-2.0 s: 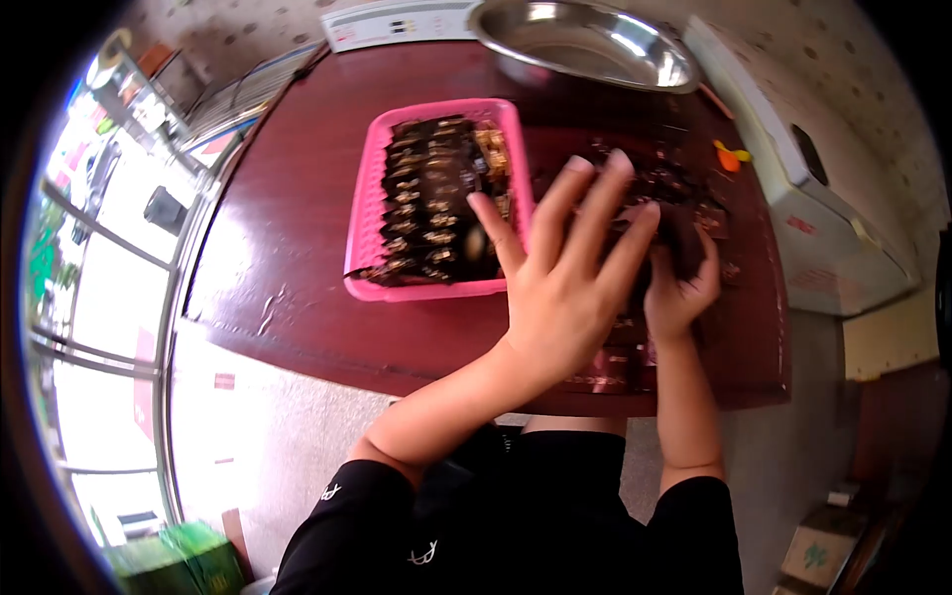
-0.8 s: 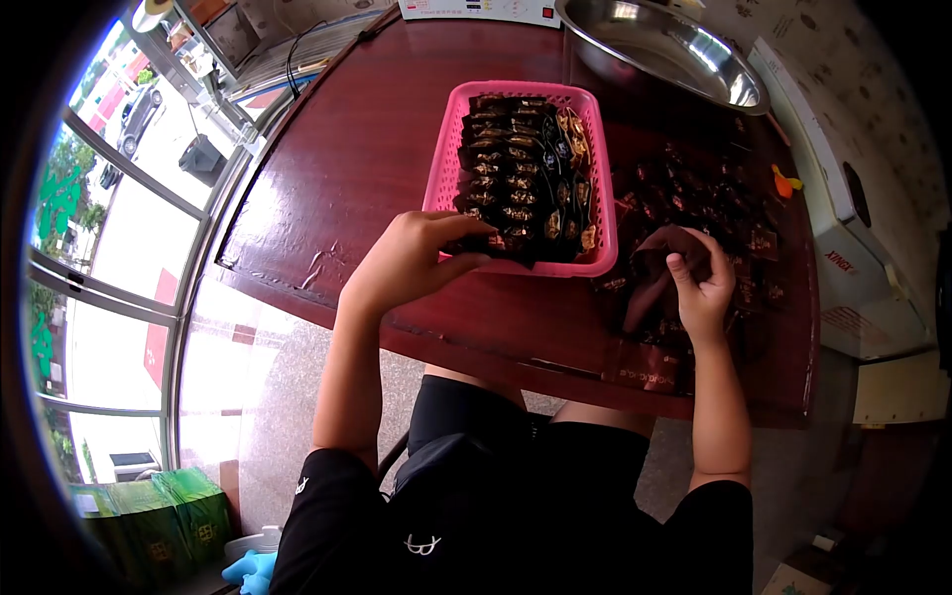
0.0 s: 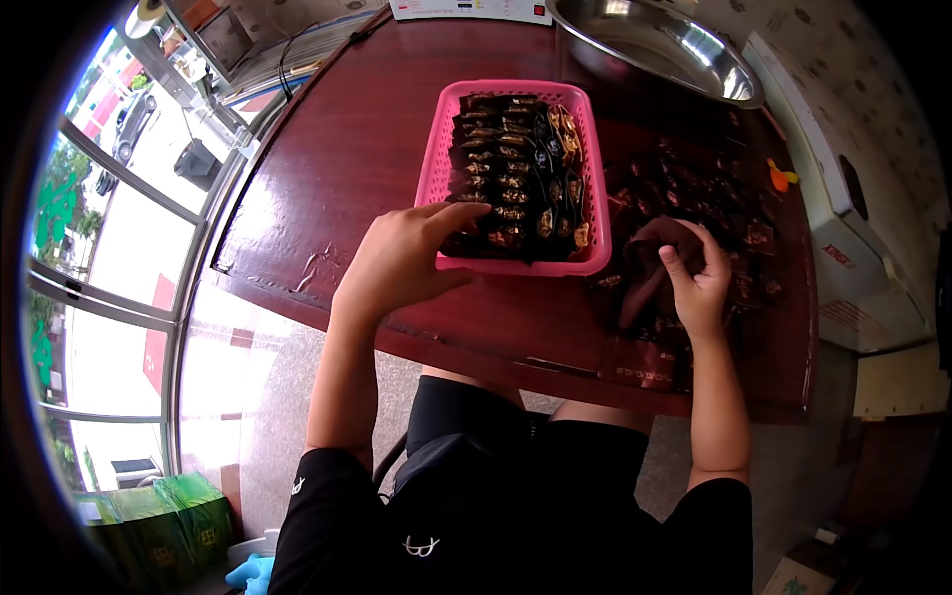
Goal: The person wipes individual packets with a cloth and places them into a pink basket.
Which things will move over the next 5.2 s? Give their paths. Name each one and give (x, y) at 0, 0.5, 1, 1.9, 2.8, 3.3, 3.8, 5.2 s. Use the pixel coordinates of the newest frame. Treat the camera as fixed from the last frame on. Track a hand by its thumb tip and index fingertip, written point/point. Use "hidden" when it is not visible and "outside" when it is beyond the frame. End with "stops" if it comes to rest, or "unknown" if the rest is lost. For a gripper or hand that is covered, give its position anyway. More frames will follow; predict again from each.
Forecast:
dark brown cloth: (650, 260) (658, 287) (689, 284) (690, 280) (649, 251) (706, 253) (691, 275) (685, 270)
dark packet with gold print: (466, 242) (464, 230) (458, 225) (449, 217) stops
dark brown foil packet: hidden (613, 301) (613, 301) (655, 265) (676, 265) (692, 265) (653, 248) (645, 241)
left hand: (464, 273)/(486, 206) (468, 262)/(480, 209) (541, 281)/(563, 231) (644, 289)/(654, 253) (628, 213)/(683, 210) (681, 269)/(698, 248) (621, 208)/(681, 218) (618, 194)/(673, 215)
right hand: (657, 247)/(670, 222) (661, 274)/(673, 248) (713, 252)/(715, 239) (698, 252)/(706, 237) (625, 296)/(646, 239) (729, 248)/(724, 230) (681, 262)/(698, 256) (687, 257)/(703, 245)

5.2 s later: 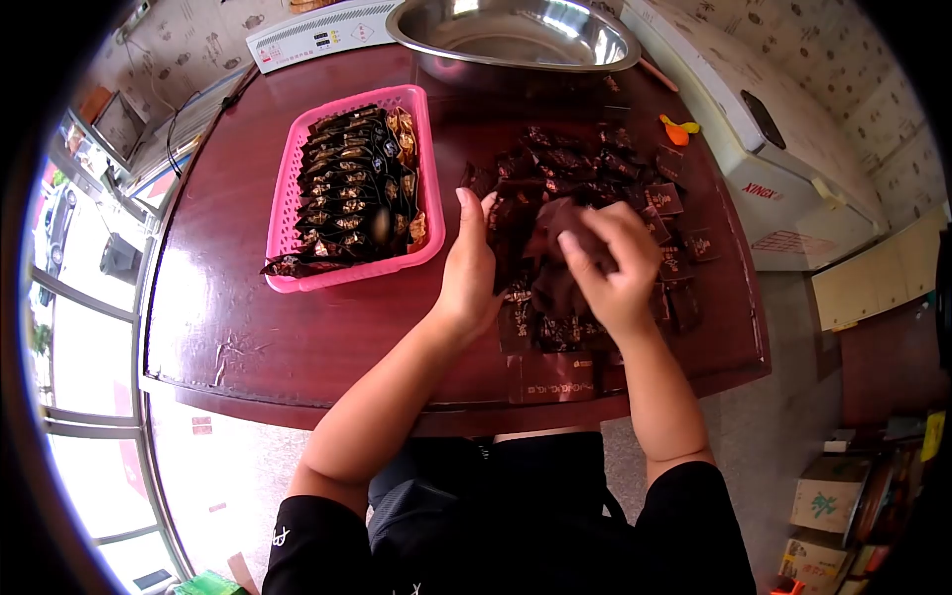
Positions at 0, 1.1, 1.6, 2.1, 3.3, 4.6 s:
dark brown cloth: (565, 250) (569, 271) (546, 298) (609, 227) (528, 256) (545, 251)
dark brown foil packet: (509, 231) (531, 212) (543, 229) (559, 247) (518, 212) (511, 206)
left hand: (460, 186)/(539, 190) (511, 191)/(541, 192) (530, 202)/(558, 211) (538, 214)/(566, 228) (472, 197)/(541, 191) (464, 186)/(539, 177)
right hand: (564, 234)/(578, 213) (542, 274)/(556, 251) (515, 310)/(528, 285) (613, 216)/(621, 197) (535, 249)/(541, 228) (565, 226)/(577, 212)

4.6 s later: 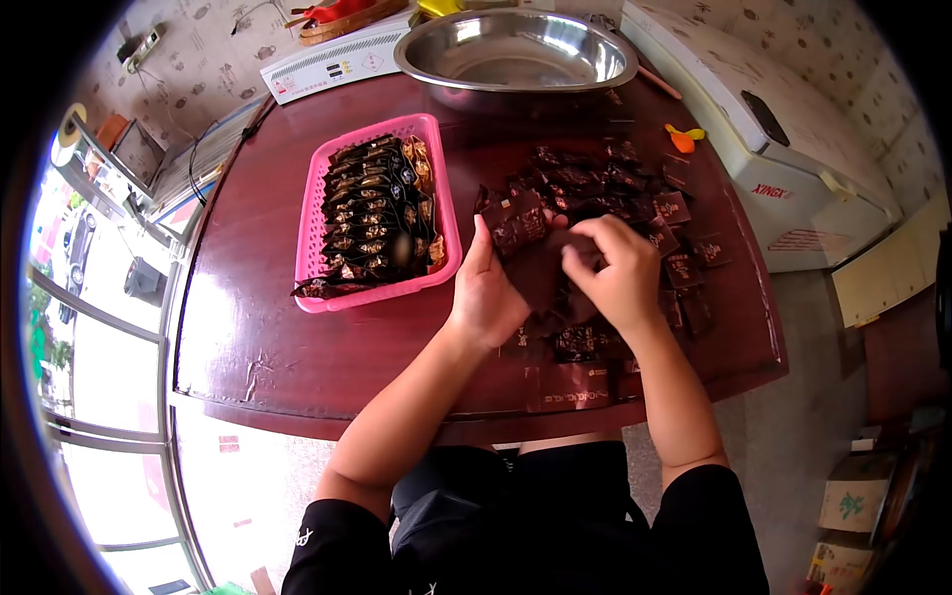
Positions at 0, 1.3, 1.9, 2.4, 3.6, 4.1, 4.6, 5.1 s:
dark brown cloth: (553, 271) (546, 297) (539, 264) (554, 270) (549, 318) (562, 295) (628, 256) (615, 264)
dark brown foil packet: (519, 231) (520, 246) (524, 223) (535, 219) (338, 254) (336, 266) stops
dark brown foil packet: hidden hidden hidden (495, 202) (495, 202) (495, 202) (495, 202) (526, 198)
left hand: (476, 214)/(544, 202) (521, 222)/(526, 229) (488, 221)/(515, 193) (533, 228)/(530, 177) (313, 247)/(312, 234) (297, 246)/(298, 223) (533, 258)/(539, 227) (530, 221)/(545, 204)
right hand: (571, 246)/(581, 232) (531, 313)/(544, 295) (543, 284)/(530, 260) (552, 289)/(545, 257) (543, 300)/(577, 291) (577, 226)/(578, 251) (684, 174)/(656, 175) (651, 178)/(640, 203)

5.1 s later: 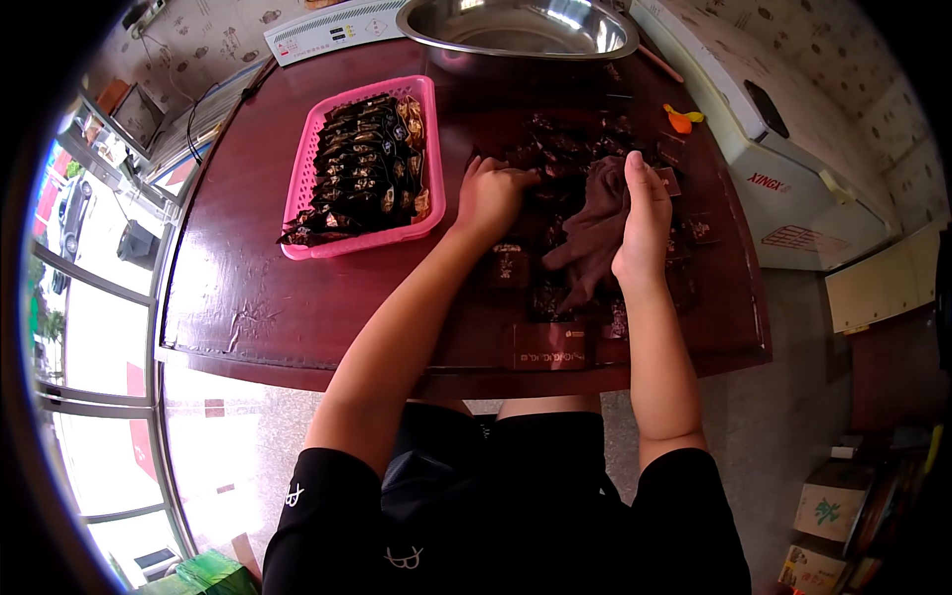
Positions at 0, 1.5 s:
dark brown cloth: (593, 231) (561, 205)
dark brown foil packet: (515, 164) (502, 147)
left hand: (517, 187)/(534, 171) (510, 168)/(531, 154)
right hand: (634, 151)/(622, 175) (560, 184)/(572, 156)

